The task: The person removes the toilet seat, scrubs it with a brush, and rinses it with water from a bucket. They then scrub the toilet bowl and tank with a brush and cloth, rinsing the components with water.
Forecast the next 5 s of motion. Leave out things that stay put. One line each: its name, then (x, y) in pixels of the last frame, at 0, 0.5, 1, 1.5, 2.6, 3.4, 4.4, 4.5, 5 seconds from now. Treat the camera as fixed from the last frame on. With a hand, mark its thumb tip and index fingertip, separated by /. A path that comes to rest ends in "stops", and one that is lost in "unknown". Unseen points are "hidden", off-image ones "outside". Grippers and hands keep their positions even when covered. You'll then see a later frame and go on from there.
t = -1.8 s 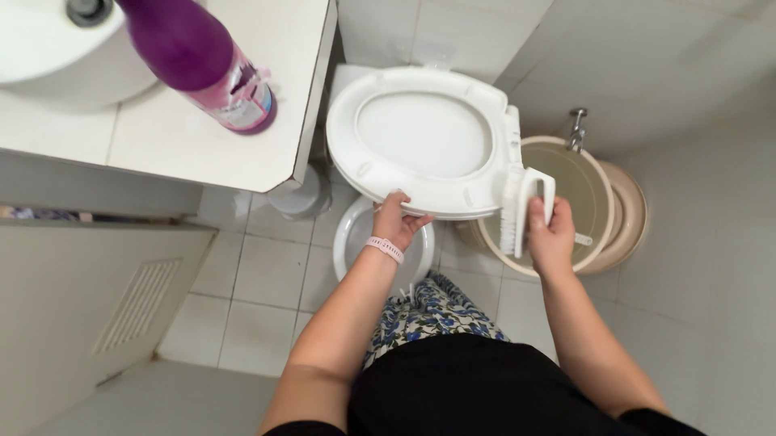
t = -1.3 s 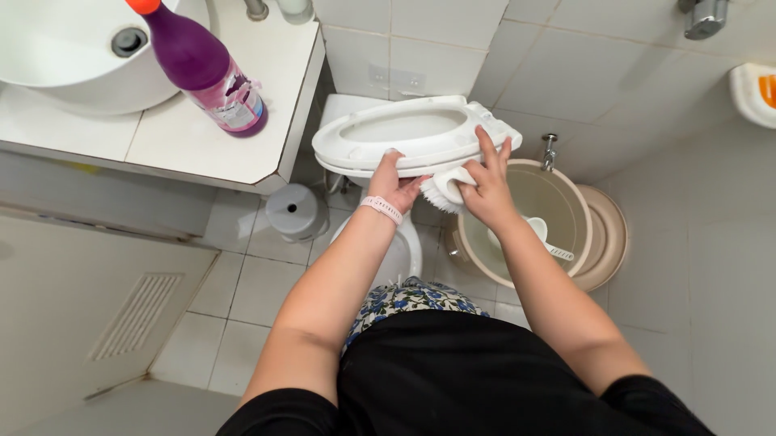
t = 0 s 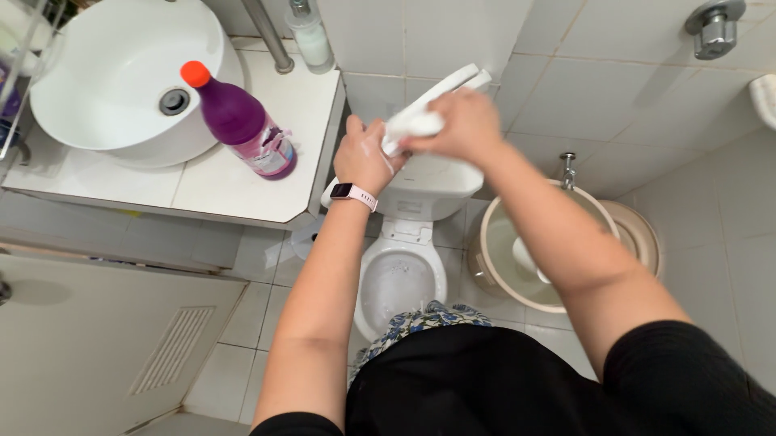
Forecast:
white toilet seat with lid: (406, 131) (405, 128) (402, 135) (400, 128) (409, 138) (399, 142) (427, 185) (428, 187) (447, 178)
white scrub brush: (412, 128) (462, 78) (440, 98) (437, 104) (470, 84) (456, 86) (538, 161) (536, 169) (563, 136)
left hand: (402, 155)/(385, 131) (403, 162)/(384, 141) (402, 160)/(385, 135) (394, 159)/(384, 123) (400, 162)/(398, 136) (394, 167)/(386, 137) (446, 246)/(460, 213) (449, 251)/(465, 222) (469, 276)/(478, 233)
right hand: (406, 147)/(433, 122) (433, 88)/(465, 82) (423, 110)/(454, 95) (423, 118)/(440, 104) (460, 83)/(482, 91) (445, 87)/(464, 94) (512, 152)/(515, 164) (504, 162)/(497, 168) (520, 162)/(553, 137)

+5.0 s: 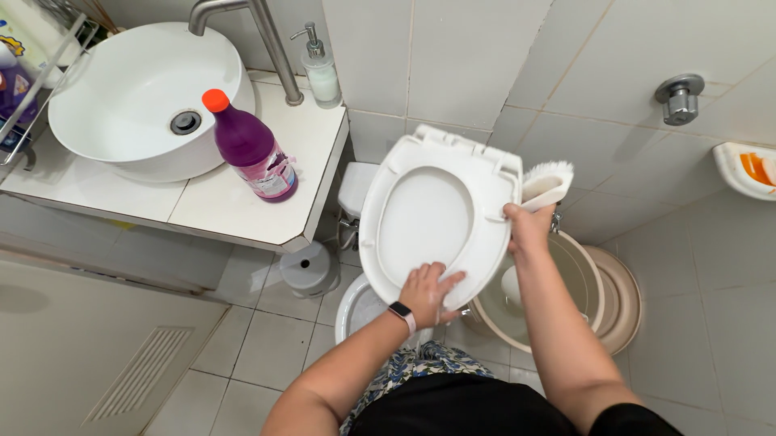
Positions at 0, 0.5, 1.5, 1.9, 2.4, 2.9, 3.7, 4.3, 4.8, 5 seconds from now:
white toilet seat with lid: (436, 218) (432, 179) (420, 175) (418, 171) (426, 173) (423, 161) (418, 161) (418, 148) (416, 152) (419, 146)
white scrub brush: (546, 185) (571, 95) (437, 131) (427, 128) (458, 117) (458, 107) (464, 103) (426, 168) (424, 174) (395, 192)
left hand: (454, 315)/(463, 273) (371, 174)/(327, 129) (391, 207)/(377, 167) (387, 211)/(373, 176) (396, 219)/(381, 178) (394, 218)/(380, 176) (388, 212)/(369, 171) (381, 204)/(361, 165) (381, 199)/(362, 163) (390, 203)/(370, 167)
right hand: (506, 207)/(537, 185) (528, 158)/(559, 125) (433, 147)/(459, 136) (422, 143)/(447, 138) (453, 118)/(473, 116) (454, 108)/(470, 113) (476, 98)/(475, 116) (423, 179)/(433, 184) (420, 178)/(437, 185) (399, 190)/(423, 193)

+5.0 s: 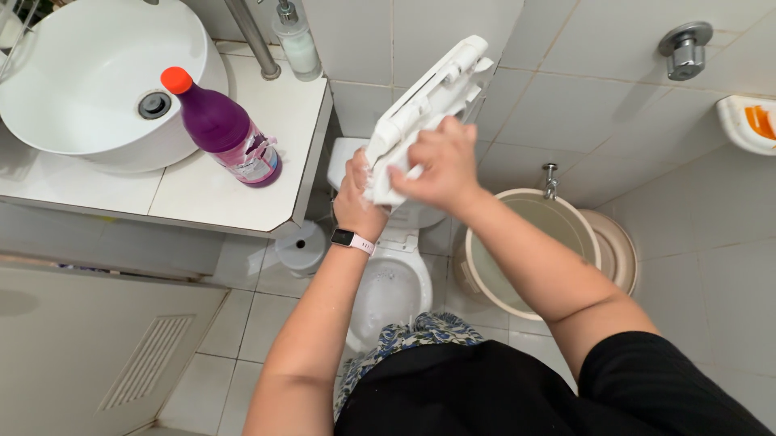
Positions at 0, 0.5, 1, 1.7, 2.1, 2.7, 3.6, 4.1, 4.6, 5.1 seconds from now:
white toilet seat with lid: (418, 121) (417, 123) (417, 128) (422, 131) (439, 123) (424, 157) (419, 154) (422, 150) (422, 149) (423, 159)
white scrub brush: (394, 176) (399, 166) (420, 144) (437, 144) (463, 129) (496, 98) (449, 120) (480, 119) (464, 115) (457, 119)
left hand: (389, 186)/(365, 148) (382, 188)/(363, 148) (388, 192)/(365, 153) (393, 183)/(369, 152) (437, 108)/(411, 87) (395, 126)/(393, 114) stops
right hand: (398, 173)/(425, 175) (401, 160)/(424, 163) (416, 141)/(438, 145) (447, 138)/(462, 142) (463, 137)/(478, 146) (524, 73)/(524, 88) (484, 127)/(474, 130) (509, 103)/(494, 113) (495, 99)/(486, 111) (484, 121)/(467, 128)

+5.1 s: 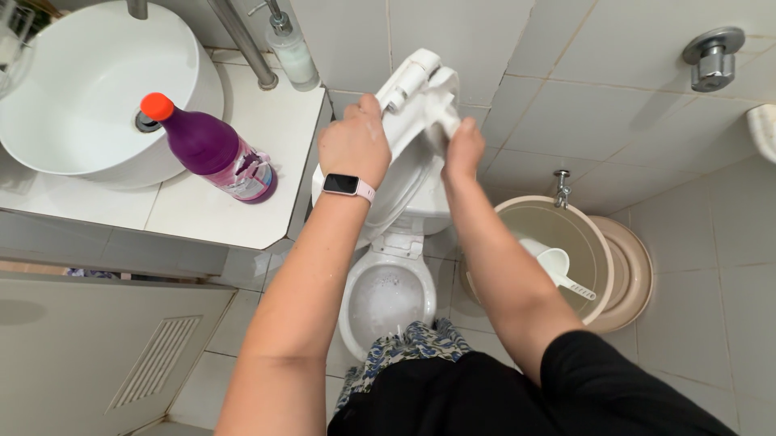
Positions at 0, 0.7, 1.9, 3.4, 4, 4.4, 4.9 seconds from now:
white toilet seat with lid: (398, 160) (404, 150) (424, 225) (402, 207) (414, 181) stops
white scrub brush: (441, 119) (420, 227) (439, 192) (433, 115) (400, 140) (510, 143) (446, 164)
left hand: (371, 124)/(366, 114) (374, 129)/(368, 100) (347, 163)/(355, 171) (385, 183)/(377, 168) (374, 157)/(364, 140) (373, 159)/(360, 146) (369, 166)/(353, 149)
right hand: (468, 122)/(451, 128) (444, 196)/(429, 220) (435, 164)/(459, 179) (452, 123)/(444, 103) (403, 154)/(418, 140) (510, 124)/(511, 132) (439, 162)/(449, 163)

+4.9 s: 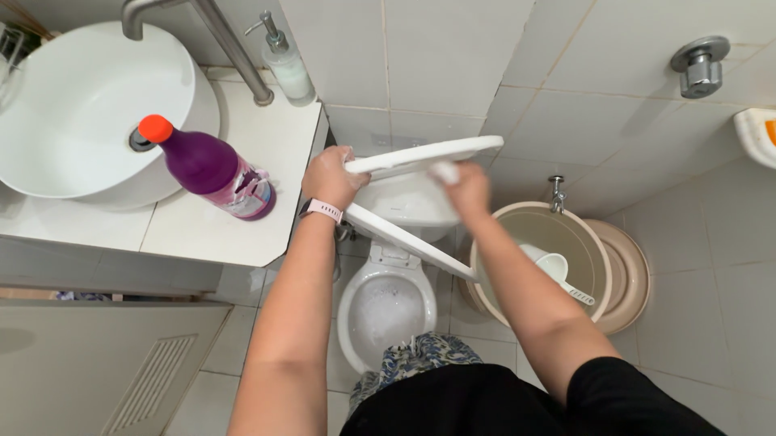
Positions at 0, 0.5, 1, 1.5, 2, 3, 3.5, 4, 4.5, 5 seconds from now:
white toilet seat with lid: (412, 194) (419, 216) (438, 233) (456, 286) (443, 332) (326, 432) outside outside outside outside
white scrub brush: (444, 173) (465, 211) (488, 232) (474, 281) (462, 401) (371, 299) outside outside (196, 414) (210, 387)
left hand: (367, 178)/(350, 162) (387, 192)/(373, 189) (385, 241)/(368, 219) (386, 294)/(371, 270) (387, 290)/(362, 259) (257, 414)/(246, 381) outside outside (198, 402)/(179, 390) (202, 378)/(189, 362)
right hand: (437, 172)/(447, 172) (463, 197)/(473, 193) (496, 211)/(503, 210) (482, 258)/(496, 258) (452, 390)/(465, 378) (349, 305)/(337, 275) (272, 433)/(246, 433) outside (188, 392)/(174, 387) (206, 361)/(192, 355)

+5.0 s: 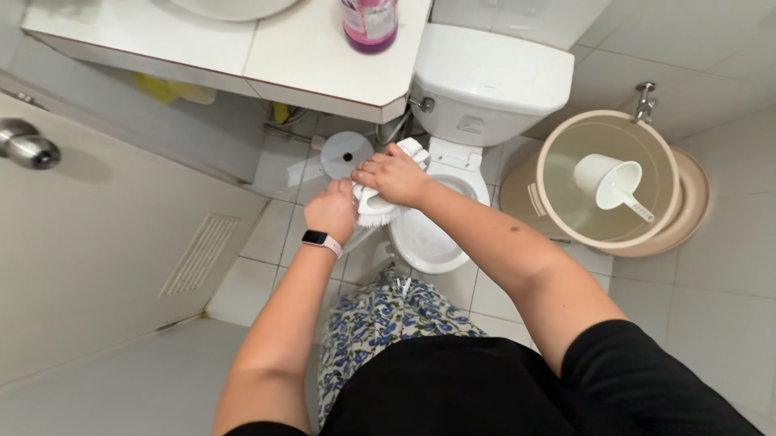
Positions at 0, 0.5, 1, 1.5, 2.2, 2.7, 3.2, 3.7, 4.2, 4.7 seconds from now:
white toilet seat with lid: (378, 188) (294, 131) (197, 88) (277, 141) (323, 158) (332, 160) (333, 138) stops
white scrub brush: (376, 208) (350, 207) (310, 192) (393, 227) (450, 237) (465, 245) (464, 265) (492, 279) (524, 298) (549, 230)
left hand: (357, 205)/(347, 187) (334, 201)/(329, 181) (298, 196)/(298, 180) (276, 180)/(268, 178) (307, 219)/(310, 217) (319, 218)/(320, 223) (323, 236)/(321, 225) (344, 254)/(353, 253) (420, 315)/(420, 312) (476, 304)/(476, 288)
right hand: (371, 184)/(357, 177) (349, 188)/(336, 177) (315, 194)/(310, 174) (403, 229)/(402, 216) (455, 233)/(460, 230) (471, 240)/(476, 241) (477, 268)/(474, 263) (505, 280)/(503, 276) (537, 298)/(535, 291) (554, 222)/(550, 224)

